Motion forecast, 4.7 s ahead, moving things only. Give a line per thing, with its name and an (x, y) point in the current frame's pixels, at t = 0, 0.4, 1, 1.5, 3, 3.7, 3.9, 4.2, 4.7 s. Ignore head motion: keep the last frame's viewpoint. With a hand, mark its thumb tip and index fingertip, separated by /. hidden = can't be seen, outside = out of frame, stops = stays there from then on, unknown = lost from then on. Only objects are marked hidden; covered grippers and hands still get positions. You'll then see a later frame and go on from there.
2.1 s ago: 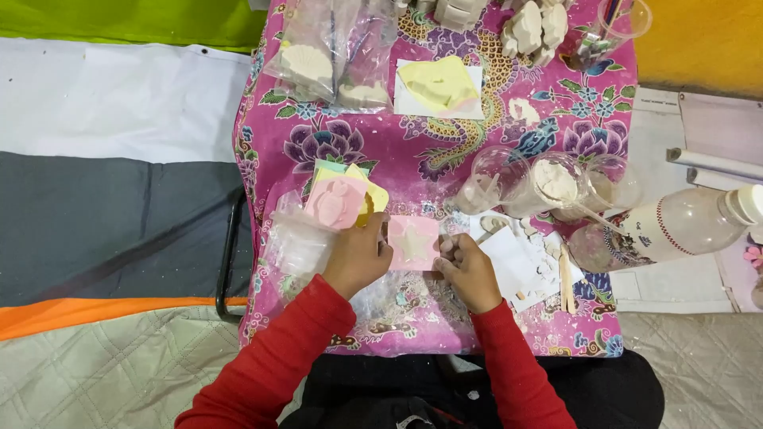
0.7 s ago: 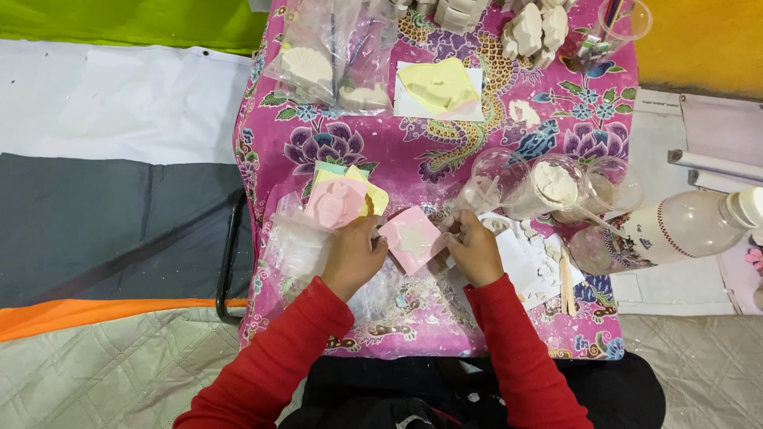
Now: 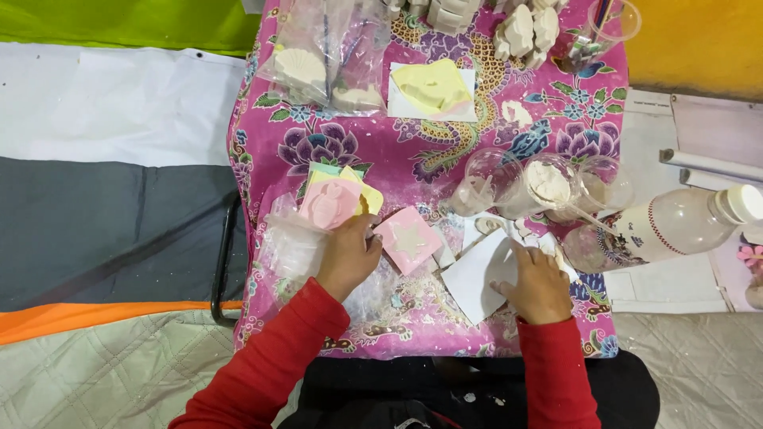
white paper card: (482, 275) (513, 273) (482, 256) (479, 320) (459, 301) (468, 293) (472, 298) (523, 244) (434, 270)
left hand: (378, 239)/(378, 222) (376, 241)/(376, 221) (379, 240)/(375, 222) (378, 237)/(374, 219) (380, 242)/(374, 238) (377, 234)/(372, 229) (374, 230)/(370, 224) (374, 231)/(371, 224) (384, 233)/(379, 229)
right hand: (501, 286)/(512, 245) (550, 282)/(559, 262) (526, 259)/(533, 249) (531, 286)/(542, 274) (441, 243)/(448, 235) (484, 300)/(499, 250) (502, 293)/(506, 280) (558, 251)/(562, 240) (487, 246)/(489, 243)

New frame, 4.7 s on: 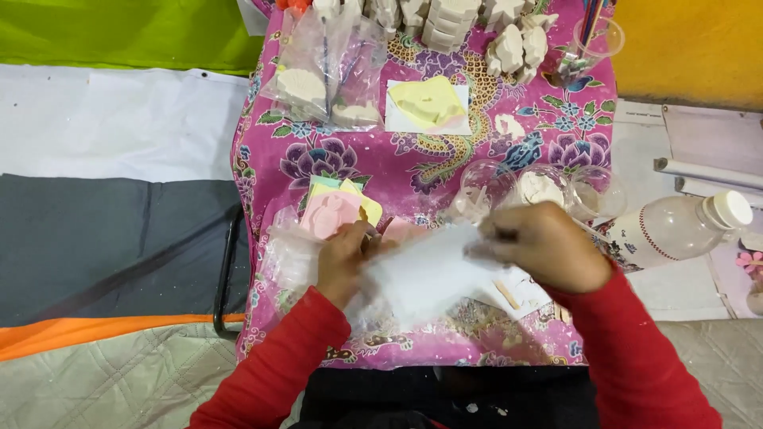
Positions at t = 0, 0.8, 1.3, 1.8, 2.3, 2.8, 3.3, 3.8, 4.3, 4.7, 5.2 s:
white paper card: (432, 276) (421, 322) (421, 326) (472, 243) (406, 318) (434, 271) (438, 254) (434, 289) (464, 268) (465, 280) (467, 271)
left hand: (383, 242)/(379, 238) (380, 240)/(375, 236) (379, 242)/(375, 237) (373, 248)/(372, 234) (376, 243)/(370, 238) (374, 248)/(372, 234) (380, 245)/(374, 235) (379, 247)/(374, 235) (383, 256)/(384, 240) (387, 251)/(387, 249) (383, 260)/(387, 243)
right hand: (482, 253)/(484, 250) (476, 282)/(470, 278) (474, 295)/(470, 269) (512, 242)/(483, 229) (483, 298)/(447, 274) (489, 285)/(457, 260) (511, 254)/(475, 227) (510, 284)/(477, 245) (528, 283)/(503, 239) (531, 295)/(514, 251) (527, 291)/(513, 248)

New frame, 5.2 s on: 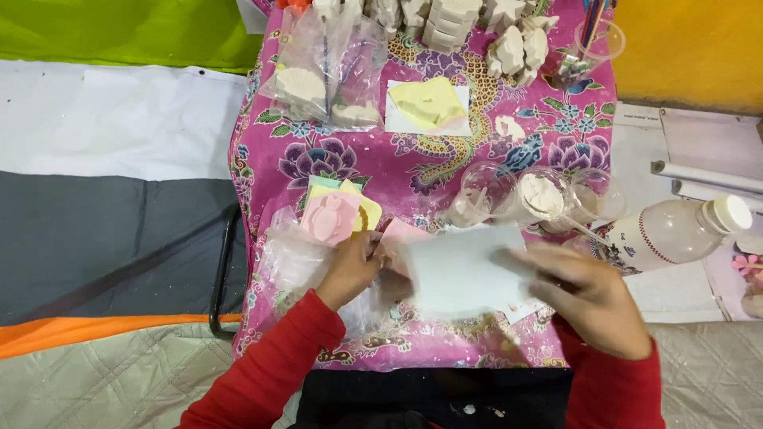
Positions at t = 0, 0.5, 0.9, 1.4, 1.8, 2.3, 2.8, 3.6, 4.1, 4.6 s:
white paper card: (467, 272) (495, 237) (450, 289) (482, 244) (450, 279) (474, 248) (435, 324) (447, 322) (482, 259) (418, 356)
right hand: (528, 292)/(514, 248) (546, 267)/(521, 233) (516, 300)/(500, 259) (528, 265)/(505, 239) (510, 298)/(489, 260) (517, 272)/(494, 244) (503, 314)/(486, 279) (517, 312)/(497, 278) (520, 285)/(495, 254) (510, 348)/(461, 318)

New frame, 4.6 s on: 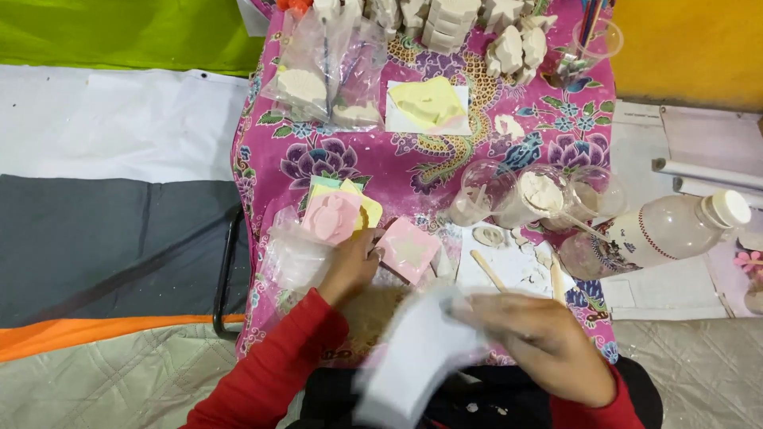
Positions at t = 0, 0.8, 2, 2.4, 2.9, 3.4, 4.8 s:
white paper card: (417, 352) (484, 311) (460, 310) (460, 310) (467, 304) (499, 313) (453, 258)
left hand: (376, 254)/(380, 231) (380, 255)/(382, 233) (379, 260)/(378, 248) (378, 260)/(378, 247) (383, 256)/(375, 243) (376, 246)/(368, 241) (374, 241)/(369, 237)
right hand: (507, 342)/(458, 313) (526, 280)/(520, 259) (435, 243)/(439, 231) (433, 248)/(438, 234) (482, 305)/(491, 264) (532, 292)/(523, 277) (504, 251)/(485, 251)

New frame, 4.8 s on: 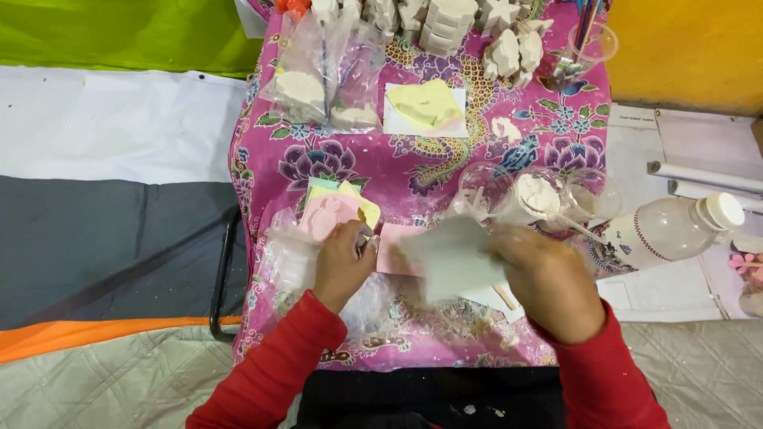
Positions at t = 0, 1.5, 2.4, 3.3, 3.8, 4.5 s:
white paper card: (453, 259) (432, 251) (385, 221) (400, 242) (405, 246) (398, 232)
left hand: (374, 241)/(368, 237) (372, 244)/(373, 229) (341, 220)/(347, 205) (361, 232)/(366, 221) (378, 246)/(380, 232) (379, 252)/(380, 234)
right hand: (504, 251)/(485, 252) (481, 272)/(469, 223) (440, 268)/(450, 249) (448, 244)/(460, 234) (439, 253)/(442, 243) (403, 249)/(392, 250)

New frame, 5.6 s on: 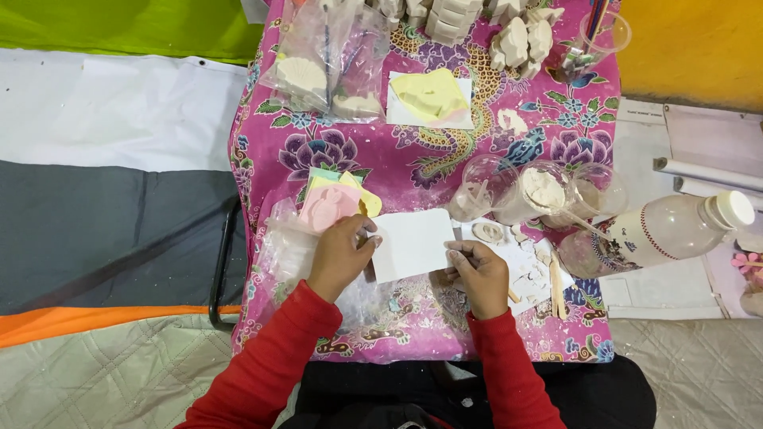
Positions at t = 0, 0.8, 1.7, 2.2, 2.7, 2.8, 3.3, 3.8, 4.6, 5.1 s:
left hand: (376, 243)/(374, 232) (378, 242)/(367, 231) (353, 219)/(348, 215) (354, 221)/(349, 217) (404, 261)/(401, 235) (398, 262)/(403, 236) (400, 267)/(404, 242) (400, 270)/(408, 243) (401, 272)/(408, 246) (401, 252)/(404, 230)
right hand: (453, 254)/(451, 247) (453, 254)/(452, 246) (424, 264)/(429, 243) (400, 282)/(407, 242) (414, 275)/(424, 235) (412, 275)/(423, 234) (411, 274)/(422, 237) (429, 283)/(441, 250) (455, 286)/(437, 258) (409, 275)/(418, 237)

